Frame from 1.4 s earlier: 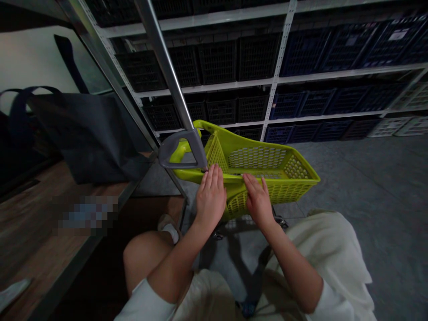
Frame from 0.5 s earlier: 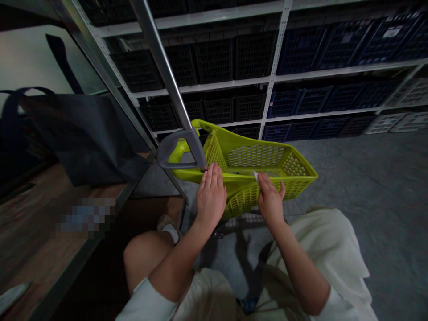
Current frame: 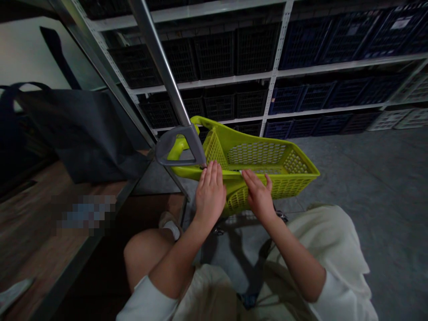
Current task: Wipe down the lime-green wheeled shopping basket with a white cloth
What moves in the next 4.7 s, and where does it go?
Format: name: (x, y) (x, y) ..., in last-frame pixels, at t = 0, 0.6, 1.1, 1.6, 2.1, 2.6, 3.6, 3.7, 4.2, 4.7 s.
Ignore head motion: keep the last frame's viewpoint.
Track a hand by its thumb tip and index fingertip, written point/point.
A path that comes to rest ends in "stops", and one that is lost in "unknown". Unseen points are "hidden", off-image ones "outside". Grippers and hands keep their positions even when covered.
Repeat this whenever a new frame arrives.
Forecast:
small white cloth: (241, 172) (250, 172) (257, 173) (245, 174) (253, 174) (261, 174) hidden hidden (256, 174) (246, 175)
right hand: (253, 191)/(241, 172) (234, 186)/(223, 170) (260, 186)/(251, 171) (259, 190)/(247, 172) (233, 186)/(222, 170) (267, 187)/(259, 172) (233, 185)/(223, 170) (234, 186)/(222, 170) (259, 188)/(250, 172) (263, 192)/(252, 173)

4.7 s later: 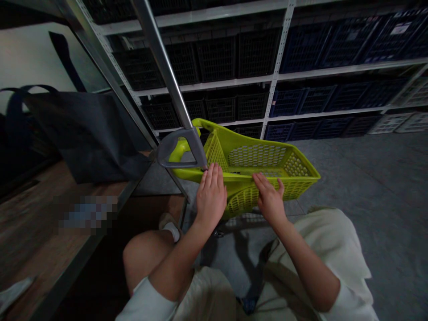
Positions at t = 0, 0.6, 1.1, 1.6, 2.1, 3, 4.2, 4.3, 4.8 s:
small white cloth: (246, 177) (233, 177) (234, 176) (259, 179) hidden hidden (267, 180) (269, 179) (230, 179)
right hand: (262, 194)/(252, 175) (246, 190)/(234, 173) (243, 186)/(234, 172) (269, 193)/(259, 176) (232, 187)/(221, 172) (235, 188)/(223, 172) (275, 192)/(265, 176) (277, 192)/(267, 176) (240, 192)/(228, 174)

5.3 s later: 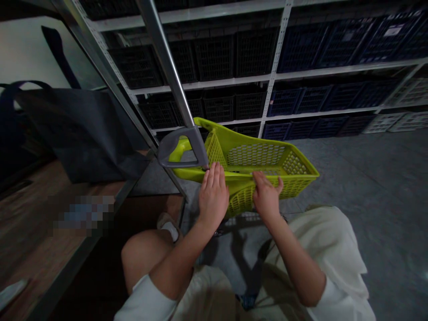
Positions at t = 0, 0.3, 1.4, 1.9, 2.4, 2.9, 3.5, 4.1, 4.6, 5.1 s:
small white cloth: (253, 175) (230, 176) (258, 177) (224, 174) (257, 175) (246, 176) (224, 174) (245, 176) (260, 177) (233, 176)
right hand: (257, 188)/(249, 172) (242, 189)/(229, 172) (268, 190)/(258, 174) (235, 188)/(222, 171) (262, 188)/(254, 172) (258, 190)/(246, 173) (235, 189)/(222, 171) (234, 186)/(223, 170) (267, 189)/(259, 173) (244, 189)/(233, 172)

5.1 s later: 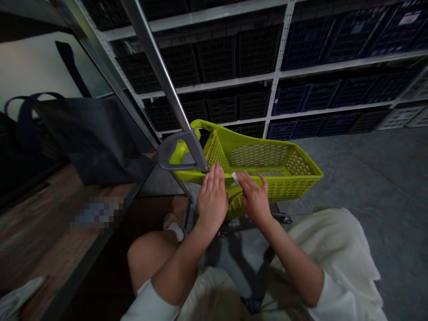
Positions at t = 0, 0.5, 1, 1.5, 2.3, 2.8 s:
small white cloth: (235, 177) (234, 176) (262, 178) (228, 177) (234, 176) (245, 175)
right hand: (246, 191)/(235, 174) (245, 189)/(235, 173) (271, 190)/(261, 175) (239, 190)/(228, 173) (241, 191)/(228, 173) (253, 189)/(244, 173)

